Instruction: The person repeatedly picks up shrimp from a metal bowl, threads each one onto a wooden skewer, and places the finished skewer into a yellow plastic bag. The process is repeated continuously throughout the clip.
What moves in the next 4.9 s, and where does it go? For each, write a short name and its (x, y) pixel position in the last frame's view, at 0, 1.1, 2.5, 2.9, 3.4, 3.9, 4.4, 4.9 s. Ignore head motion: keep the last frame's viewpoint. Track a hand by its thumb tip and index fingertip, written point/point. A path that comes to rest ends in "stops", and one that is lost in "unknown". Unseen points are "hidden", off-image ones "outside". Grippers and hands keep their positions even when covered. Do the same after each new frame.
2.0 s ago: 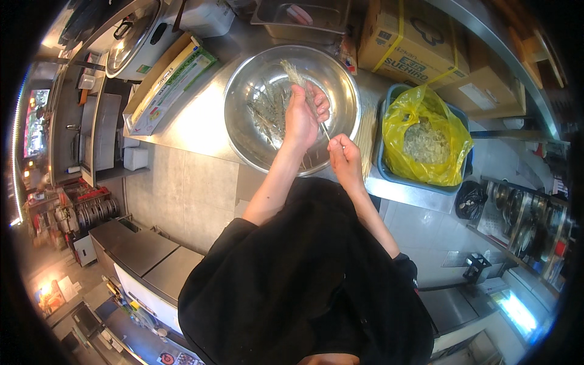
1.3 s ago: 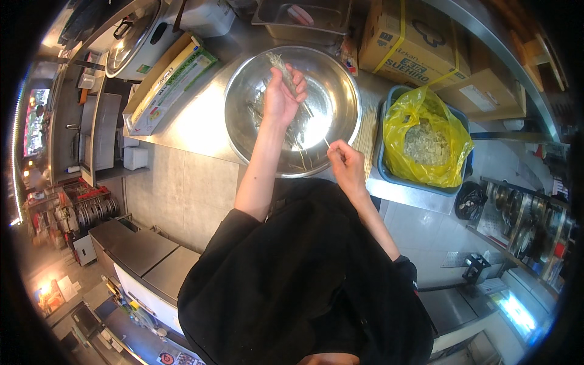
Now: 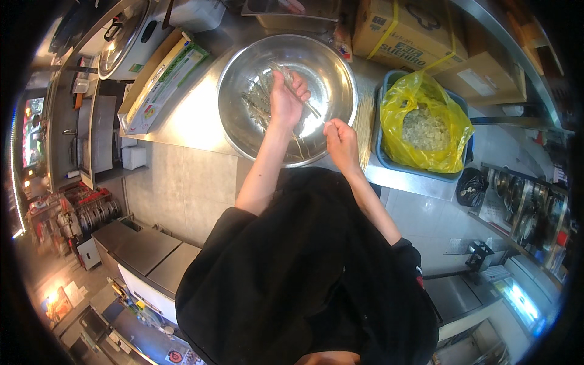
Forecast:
wooden skewer: (322, 120) (295, 136) hidden hidden hidden hidden hidden hidden
raw grey shrimp: hidden hidden hidden hidden hidden hidden (452, 119) (344, 72)
left hand: (272, 69)/(288, 71) (405, 137)/(408, 134) (393, 106)/(405, 107) (396, 100)/(397, 100) (404, 132)/(413, 135) (396, 127)/(398, 121) (455, 129)/(453, 115) (350, 78)/(352, 75)
right hand: (327, 123)/(326, 134) (337, 142)/(346, 132) (346, 144)/(346, 139) (347, 144)/(346, 140) (339, 145)/(340, 143) (338, 146)/(342, 143) (341, 141)/(345, 131) (355, 151)/(351, 145)

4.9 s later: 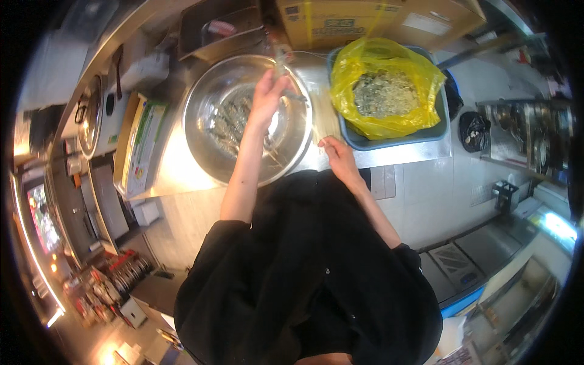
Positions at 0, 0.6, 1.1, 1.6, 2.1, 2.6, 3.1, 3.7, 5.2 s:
raw grey shrimp: (282, 75) (242, 101) (241, 103) (244, 108) (244, 109) (244, 109) (243, 108) (237, 109) (233, 114)
wooden skewer: (318, 135) (277, 120) (276, 124) (274, 126) (274, 125) (276, 127) (278, 127) (281, 134) (283, 142)
left hand: (290, 78)/(292, 74) (248, 102)/(252, 95) (244, 101)/(248, 93) (238, 98)/(243, 94) (232, 98)/(242, 98) (230, 99)/(242, 99) (230, 98)/(244, 98) (220, 103)/(238, 100) (214, 105)/(229, 101)
right hand: (326, 145)/(321, 140) (294, 139)/(281, 126) (294, 146)/(279, 129) (288, 147)/(273, 129) (288, 145)/(273, 127) (281, 138)/(273, 127) (280, 136)/(279, 129) (282, 139)/(285, 139) (285, 148)/(288, 151)

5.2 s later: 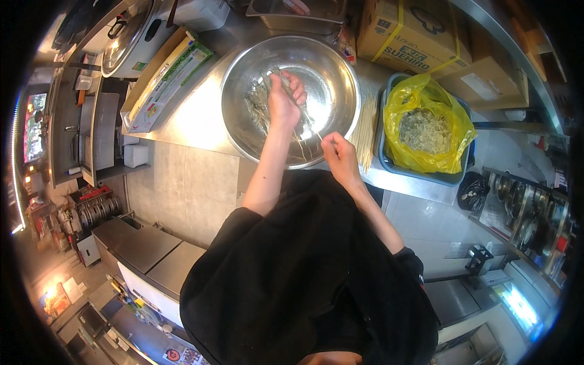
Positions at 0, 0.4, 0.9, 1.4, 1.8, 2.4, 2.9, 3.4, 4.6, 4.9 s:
raw grey shrimp: (287, 89) (293, 93) (294, 95) (298, 99) (275, 99) (270, 110) stops
wooden skewer: (318, 135) (317, 130) (317, 124) (318, 129) (293, 134) (255, 142) stops
raw grey shrimp: hidden hidden hidden hidden hidden hidden hidden hidden (421, 105) (340, 77)
wooden skewer: hidden hidden hidden hidden hidden hidden (351, 147) (362, 169) (426, 160) (371, 127)
left hand: (272, 73)/(289, 76) (276, 75)/(293, 78) (276, 78)/(294, 81) (281, 80)/(298, 83) (308, 93)/(297, 80) (398, 133)/(399, 131) (397, 113)/(399, 102) (399, 124)/(395, 111) (423, 110)/(423, 107) (332, 67)/(344, 68)
right hand: (324, 142)/(325, 146) (324, 134)/(323, 139) (320, 126)/(319, 130) (323, 130)/(319, 136) (349, 151)/(354, 148) (341, 150)/(348, 140) (351, 158)/(356, 147) (364, 181)/(359, 180) (419, 180)/(418, 171) (378, 148)/(377, 135)

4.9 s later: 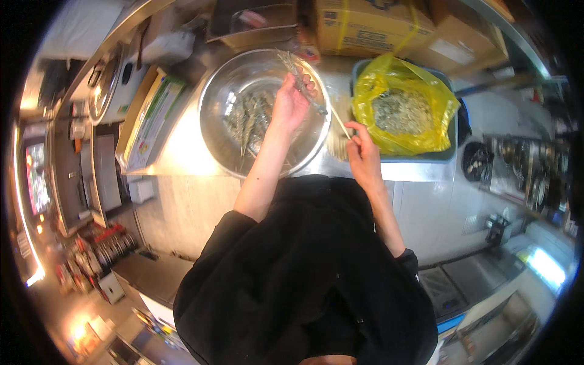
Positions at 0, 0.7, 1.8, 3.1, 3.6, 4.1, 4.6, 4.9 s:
raw grey shrimp: (300, 80) (268, 92) (266, 97) (265, 98) (257, 95) (257, 95) (255, 97) (248, 97)
wooden skewer: (340, 122) (294, 121) (289, 124) (284, 119) (290, 128) stops
left hand: (290, 73)/(302, 71) (252, 85)/(267, 81) (249, 88)/(266, 90) (244, 86)/(264, 88) (236, 88)/(256, 85) (235, 89)/(256, 85) (237, 91)/(255, 86) (227, 90)/(245, 85)
right hand: (353, 142)/(349, 129) (313, 141)/(301, 121) (301, 137)/(290, 120) (287, 121)/(290, 116) (297, 132)/(299, 135) (297, 128)/(299, 134) (302, 133)/(303, 138) (301, 136)/(302, 143)

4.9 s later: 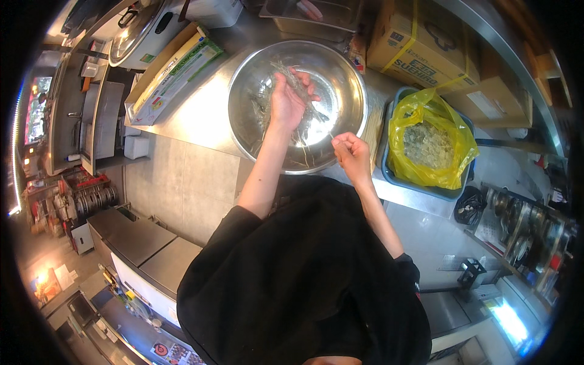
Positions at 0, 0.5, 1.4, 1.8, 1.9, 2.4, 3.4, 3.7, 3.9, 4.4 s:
left hand: (277, 71)/(297, 73) (283, 73)/(303, 76) (406, 133)/(410, 135) (392, 130)/(395, 131) (389, 133)/(392, 135) (388, 154)/(388, 150) (392, 150)/(400, 146) (396, 153)/(398, 152) (397, 156)/(398, 154) (419, 108)/(421, 97)
right hand: (335, 140)/(333, 147) (330, 132)/(326, 145) (342, 139)/(348, 131) (349, 152)/(349, 151) (347, 152)/(348, 151) (344, 151)/(345, 145) (347, 155)/(351, 149) (343, 153)/(348, 145) (345, 151)/(347, 147) (355, 164)/(353, 163)

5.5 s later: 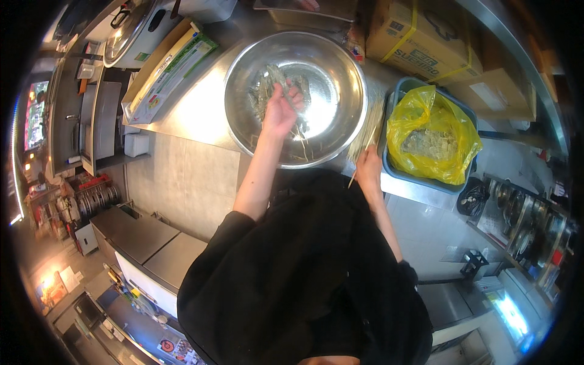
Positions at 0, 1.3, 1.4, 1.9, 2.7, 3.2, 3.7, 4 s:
raw grey shrimp: (281, 84) (305, 86) (306, 87) (305, 88) (298, 83) (295, 82) (296, 85) (283, 80)
wooden skewer: (361, 159) (328, 129) (328, 128) (326, 128) (320, 127) (317, 128) (319, 124) (318, 132)
left hand: (276, 83)/(290, 83) (292, 72)/(306, 73) (292, 72)/(307, 74) (291, 71)/(306, 75) (283, 67)/(304, 76) (277, 67)/(301, 75) (278, 74)/(302, 78) (266, 68)/(287, 69)
right hand: (364, 151)/(364, 147) (335, 146)/(330, 122) (335, 144)/(330, 122) (330, 134)/(326, 122) (323, 131)/(326, 126) (322, 129)/(328, 128) (323, 129)/(325, 133) (325, 138)/(326, 141)

